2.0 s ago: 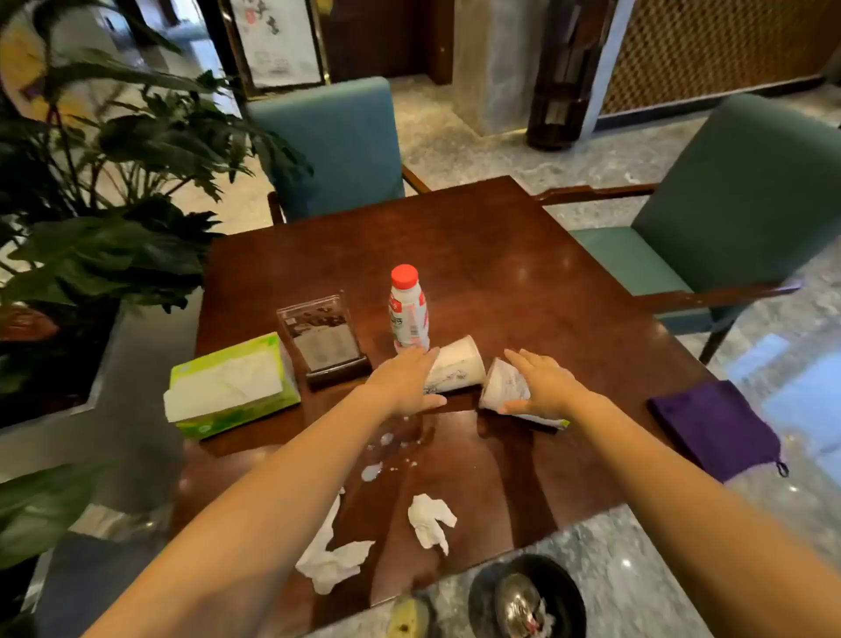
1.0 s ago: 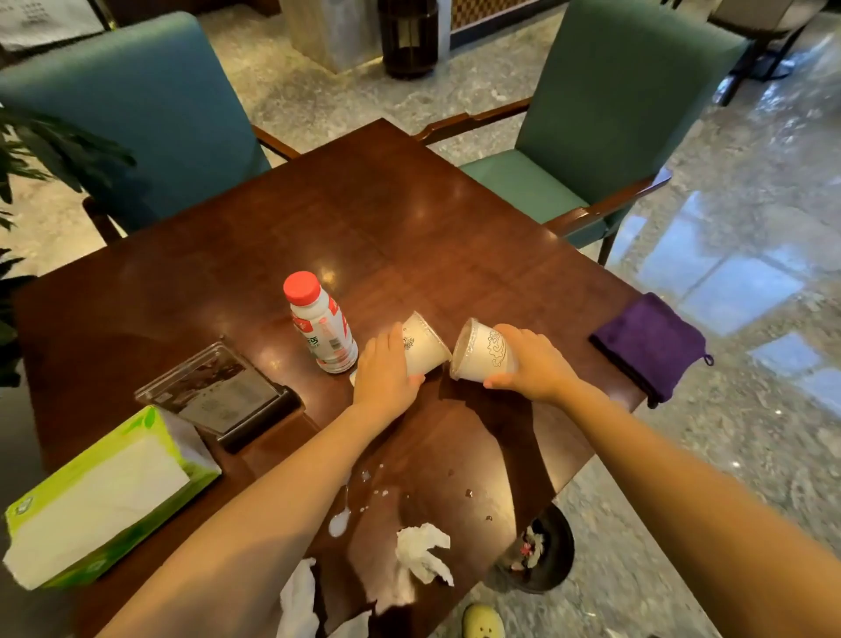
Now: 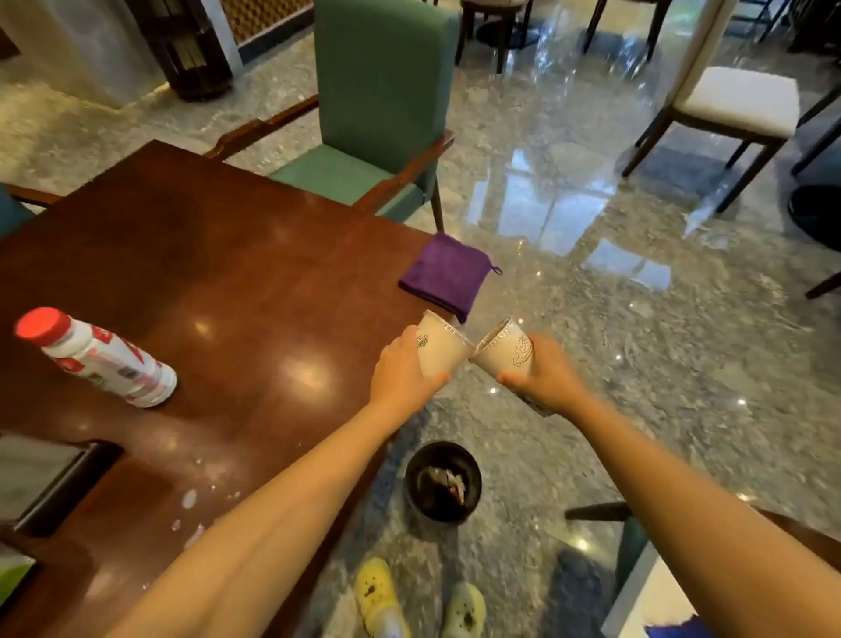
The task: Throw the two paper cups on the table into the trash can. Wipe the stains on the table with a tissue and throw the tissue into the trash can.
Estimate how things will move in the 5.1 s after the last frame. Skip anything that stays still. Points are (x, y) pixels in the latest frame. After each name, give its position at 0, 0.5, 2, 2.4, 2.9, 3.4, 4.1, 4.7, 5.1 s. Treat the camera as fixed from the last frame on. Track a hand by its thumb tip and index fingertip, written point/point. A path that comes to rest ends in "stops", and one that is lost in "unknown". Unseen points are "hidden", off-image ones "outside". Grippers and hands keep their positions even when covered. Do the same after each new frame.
white paper cup with blue print: (439, 346) (452, 440) (433, 499) stops
white paper cup with line drawing: (506, 354) (509, 440) (449, 475) stops
small crumpled white tissue: (284, 529) (284, 529) (284, 529) (284, 529) (284, 529) (284, 529) (279, 551) hidden hidden
left hand: (450, 373)/(422, 337) (467, 461)/(432, 429) (446, 482)/(432, 472) (476, 447)/(461, 434) (343, 412)/(322, 362) (174, 610)/(133, 565) outside outside outside
right hand: (494, 378)/(513, 359) (502, 461)/(522, 433) (462, 482)/(473, 455) (488, 441)/(490, 402) (394, 411)/(383, 350) (257, 541)/(226, 493) (283, 543)/(263, 537) outside outside

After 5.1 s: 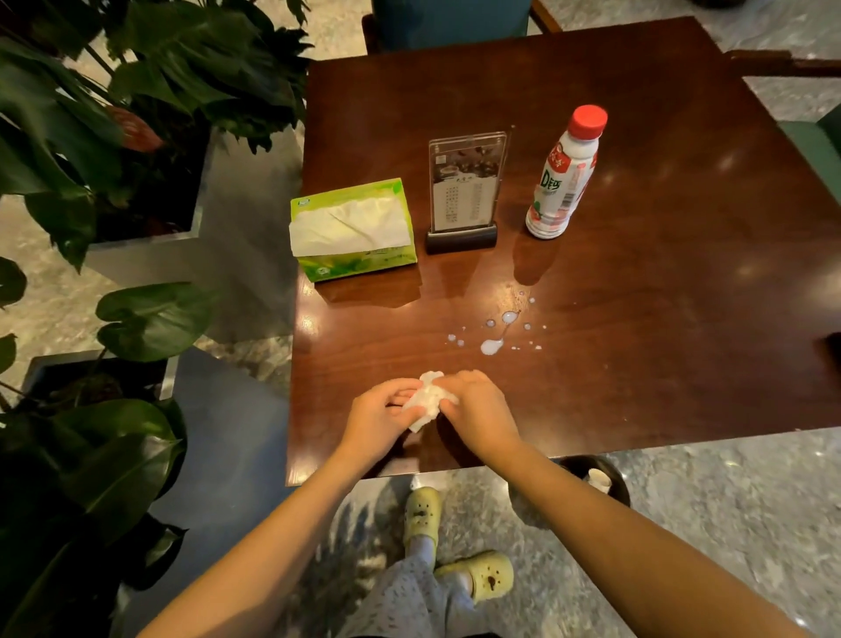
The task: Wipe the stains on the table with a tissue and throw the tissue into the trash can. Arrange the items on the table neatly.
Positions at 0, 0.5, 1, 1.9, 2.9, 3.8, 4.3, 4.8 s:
large crumpled white tissue: (426, 400) (478, 369) (618, 378) (665, 522) (591, 503) (591, 503) hidden hidden
left hand: (424, 410)/(426, 385) (461, 368)/(470, 358) (623, 381)/(628, 365) (773, 422)/(785, 390) (766, 422)/(782, 391) (806, 392)/(795, 360) (647, 288)/(643, 252) (466, 239)/(459, 210)
right hand: (443, 394)/(433, 373) (493, 365)/(484, 355) (633, 370)/(628, 357) (700, 525)/(705, 521) (662, 515)/(670, 507) outside (786, 269)/(818, 211) (584, 219)/(610, 167)

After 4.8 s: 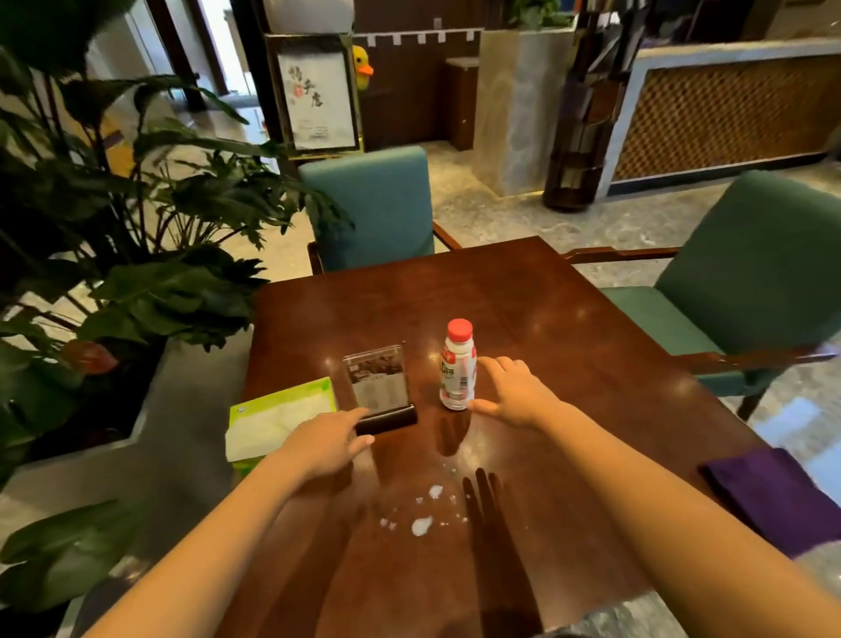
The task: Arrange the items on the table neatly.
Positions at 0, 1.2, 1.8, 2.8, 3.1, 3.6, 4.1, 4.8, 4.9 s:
clear acrylic menu stand: (380, 388) (381, 391) (341, 313) (345, 299) stops
white drink bottle with red cap: (457, 366) (456, 365) (420, 299) (411, 286) stops
green tissue pack: (277, 422) (277, 422) (277, 422) (277, 422) (277, 422) (290, 428) (266, 368) (282, 349) (283, 349)
left hand: (375, 432)/(371, 406) (369, 364)/(369, 358) (326, 289)/(324, 282) (318, 327)/(307, 317) (286, 424)/(263, 387) (273, 443)/(242, 409) (252, 374)/(217, 353) (265, 353)/(242, 332) (263, 353)/(242, 332)
right hand: (465, 405)/(479, 361) (442, 369)/(458, 341) (407, 298)/(422, 276) (392, 314)/(415, 300) (352, 383)/(367, 359) (329, 412)/(322, 395) (300, 350)/(295, 339) (297, 328)/(302, 318) (299, 329)/(304, 317)

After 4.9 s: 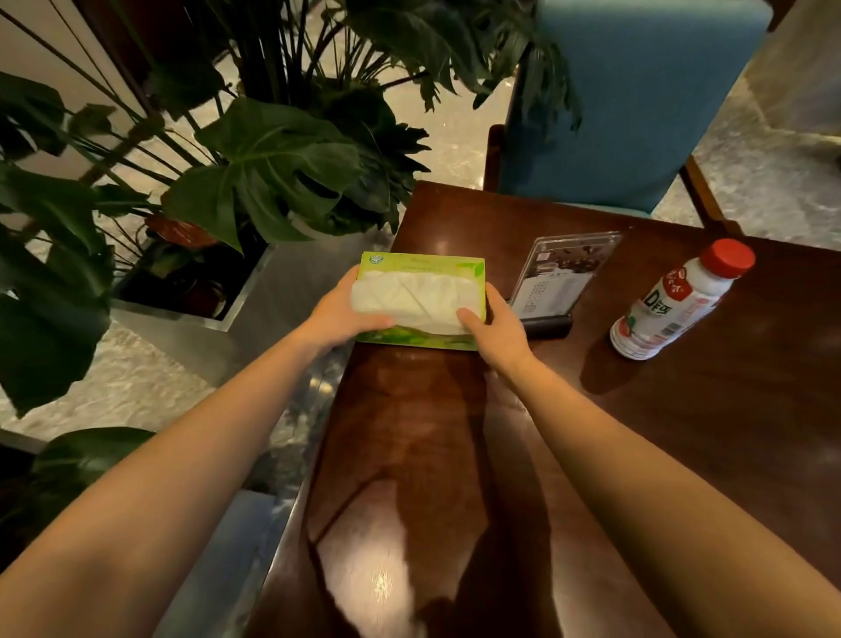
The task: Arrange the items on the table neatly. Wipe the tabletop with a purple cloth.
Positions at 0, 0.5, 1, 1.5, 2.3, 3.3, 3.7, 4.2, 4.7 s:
purple cloth: hidden hidden hidden hidden outside outside outside outside (700, 577)
left hand: (394, 321)/(375, 270) (397, 305)/(372, 266) (517, 363)/(495, 281) outside outside outside outside (798, 563)/(803, 544) (622, 510)/(626, 472)
right hand: (459, 309)/(471, 284) (462, 320)/(490, 290) (569, 408)/(595, 329) outside outside outside outside outside (704, 587)/(689, 524)

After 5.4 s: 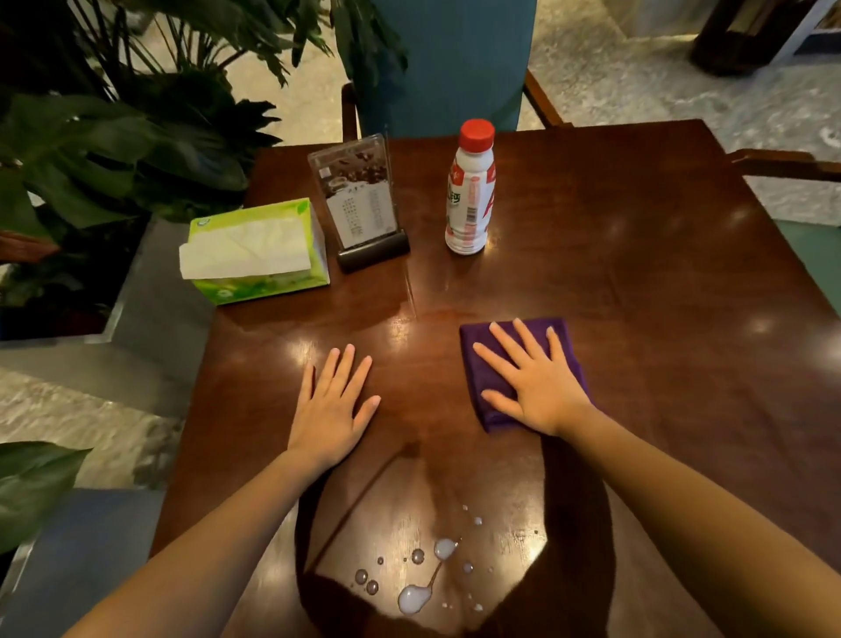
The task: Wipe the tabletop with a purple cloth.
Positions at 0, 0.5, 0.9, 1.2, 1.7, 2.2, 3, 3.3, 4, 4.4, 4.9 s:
purple cloth: (519, 370) (508, 344) (497, 328) (451, 339) (314, 362) (237, 422) (333, 439) (431, 423) (588, 526) (495, 585) (411, 594)
left hand: (379, 396)/(366, 354) (377, 396)/(367, 354) (319, 419)/(301, 371) (282, 429)/(261, 384) (241, 480)/(224, 424) (213, 564)/(185, 505) (291, 556)/(273, 492) (300, 550)/(278, 486) (299, 558)/(276, 483) (300, 562)/(280, 481) (299, 557)/(272, 490)
right hand: (486, 396)/(481, 349) (465, 354)/(474, 311) (453, 334)/(465, 294) (408, 349)/(418, 306) (267, 379)/(276, 331) (184, 450)/(191, 395) (297, 453)/(295, 403) (391, 428)/(396, 378) (550, 509)/(552, 461) (468, 563)/(462, 501) (355, 607)/(379, 543)

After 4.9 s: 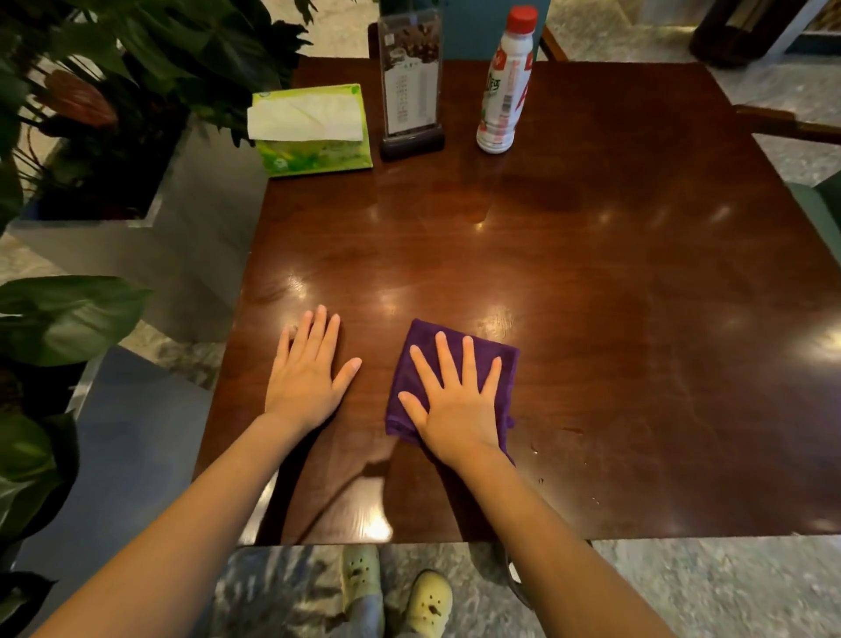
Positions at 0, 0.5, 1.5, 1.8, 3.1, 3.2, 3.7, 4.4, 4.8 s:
purple cloth: (452, 387) (442, 382) (488, 479) (641, 441) (398, 463) (410, 405) (416, 460) (381, 500) (497, 320)
left hand: (358, 357)/(331, 312) (356, 384)/(327, 346) (354, 388)/(326, 345) (356, 387)/(325, 345) (384, 403)/(384, 403) (373, 379)/(377, 373) (375, 483)/(382, 468) (283, 473)/(257, 429) (282, 473)/(255, 427)
right hand: (405, 396)/(420, 362) (390, 394)/(399, 343) (440, 491)/(435, 436) (598, 438)/(599, 390) (440, 421)/(445, 405) (456, 385)/(461, 368) (469, 484)/(461, 472) (368, 541)/(340, 487) (479, 325)/(489, 289)

